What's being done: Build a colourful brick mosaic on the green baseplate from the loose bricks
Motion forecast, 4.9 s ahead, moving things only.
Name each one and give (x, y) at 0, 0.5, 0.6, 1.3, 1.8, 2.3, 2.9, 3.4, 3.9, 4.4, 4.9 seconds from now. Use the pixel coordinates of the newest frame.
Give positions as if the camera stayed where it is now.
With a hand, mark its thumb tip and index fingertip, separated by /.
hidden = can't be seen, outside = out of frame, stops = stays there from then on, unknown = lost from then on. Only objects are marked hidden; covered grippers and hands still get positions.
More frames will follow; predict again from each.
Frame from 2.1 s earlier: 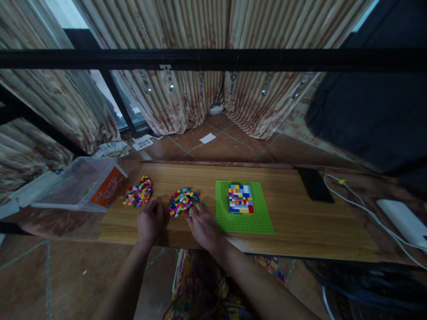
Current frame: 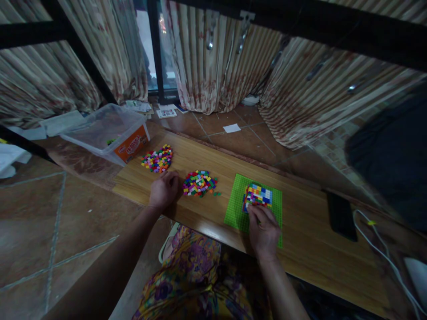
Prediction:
small pink brick: hidden hidden hidden hidden hidden hidden hidden (255, 211) (254, 203) stops
right hand: (251, 210)/(247, 207) (251, 211)/(246, 207) (251, 211)/(245, 207) (244, 212)/(239, 207) (198, 197)/(197, 192) (197, 197)/(192, 193) (196, 201)/(194, 203) (257, 219)/(252, 212) (255, 208)/(251, 205) stops

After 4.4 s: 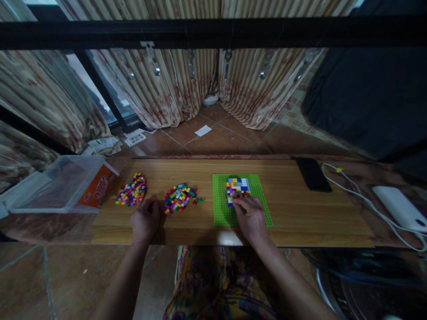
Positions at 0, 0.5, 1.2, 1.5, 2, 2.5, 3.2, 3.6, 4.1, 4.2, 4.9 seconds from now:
small yellow brick: hidden hidden hidden hidden hidden (215, 212) (235, 200) (234, 200) (234, 198) (234, 199) hidden
right hand: (235, 203)/(230, 203) (235, 203)/(230, 203) (217, 215)/(211, 211) (165, 221)/(169, 216) (168, 214)/(171, 213) (215, 217)/(215, 214) (238, 202)/(234, 198) (236, 202)/(233, 198) (236, 203)/(232, 203) (236, 203)/(232, 204) (229, 218)/(225, 217)

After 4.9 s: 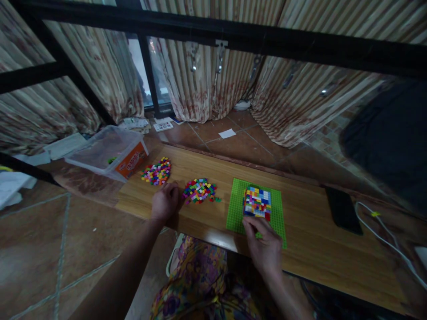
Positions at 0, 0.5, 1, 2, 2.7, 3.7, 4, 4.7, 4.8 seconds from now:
small yellow brick: hidden hidden hidden (250, 219) (248, 234) (259, 209) (255, 209) (258, 206) (258, 207)
left hand: (177, 189)/(179, 188) (176, 190)/(180, 190) (177, 190)/(180, 189) (178, 189)/(179, 187) (245, 241)/(245, 237) (202, 212)/(202, 210) (192, 206)/(192, 203) (183, 203)/(182, 199) (184, 203)/(183, 199)
right hand: (247, 224)/(242, 222) (214, 202)/(210, 201) (210, 187)/(209, 186) (249, 223)/(247, 219) (252, 241)/(249, 236) (261, 211)/(258, 213) (257, 210)/(255, 213) stops

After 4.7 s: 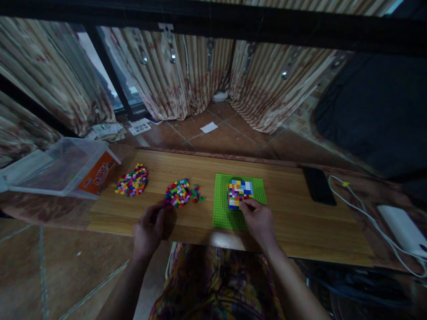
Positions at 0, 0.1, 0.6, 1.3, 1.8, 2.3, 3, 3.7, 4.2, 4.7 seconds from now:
small magenta brick: hidden hidden hidden hidden hidden hidden hidden (172, 212) (170, 221) (175, 224)
narrow yellow brick: hidden hidden hidden hidden hidden hidden hidden (176, 211) (177, 218) (180, 222)
left hand: (164, 211)/(163, 207) (164, 212)/(163, 207) (169, 214)/(168, 209) (205, 236)/(209, 235) (174, 222)/(176, 218) (171, 215)/(173, 206) (170, 218)/(174, 206) (167, 223)/(170, 215) (175, 225)/(178, 222) (181, 224)/(182, 229)
right hand: (241, 202)/(239, 204) (241, 202)/(239, 203) (245, 203)/(241, 204) (208, 239)/(202, 230) (197, 218)/(195, 219) (195, 204)/(193, 201) (185, 207)/(182, 206) (176, 215)/(174, 210) (180, 224)/(180, 219) (182, 227)/(183, 227)

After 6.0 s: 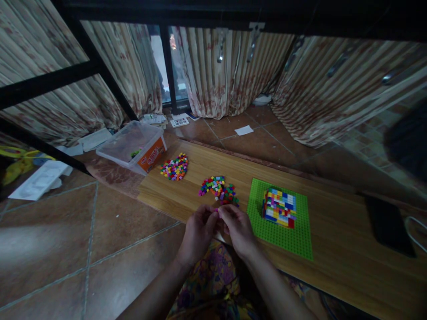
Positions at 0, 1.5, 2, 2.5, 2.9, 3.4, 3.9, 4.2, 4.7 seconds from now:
small magenta brick: (216, 211) (212, 212) (248, 224) (269, 214) stops
left hand: (220, 213)/(219, 216) (212, 213)/(213, 212) (252, 222)/(248, 227) (264, 219)/(266, 212) (265, 225)/(268, 215) (263, 227)/(265, 214) (255, 230)/(258, 219) (217, 218)/(220, 212) (207, 207)/(209, 203)
right hand: (221, 208)/(218, 212) (221, 202)/(214, 197) (256, 230)/(248, 226) (277, 219)/(271, 216) (279, 218)/(271, 216) (275, 224)/(269, 216) (273, 242)/(265, 230) (250, 239)/(242, 234) (228, 209)/(224, 209)

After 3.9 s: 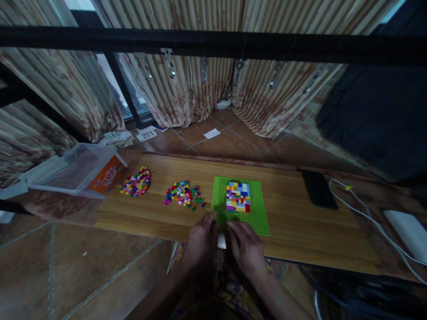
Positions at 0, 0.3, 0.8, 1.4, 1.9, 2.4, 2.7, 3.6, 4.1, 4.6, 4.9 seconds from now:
small purple brick: (203, 205) (203, 205) (203, 205) (203, 205) (203, 205) (203, 205) (203, 205) (204, 206) (222, 204) (240, 202) (238, 201)
small green brick: (193, 209) (193, 209) (192, 208) (237, 213) (235, 209) (236, 209) (236, 209) hidden hidden hidden hidden
left hand: (216, 225)/(220, 214) (182, 225)/(185, 218) (172, 216)/(174, 212) stops
right hand: (232, 232)/(225, 223) (213, 235)/(207, 233) (193, 213)/(189, 214) (239, 219)/(234, 216) (237, 211)/(233, 209) (238, 212)/(235, 210) (238, 212)/(234, 210) (205, 212)/(202, 209) (203, 216)/(197, 217) (242, 206)/(238, 204) (240, 206)/(238, 202)

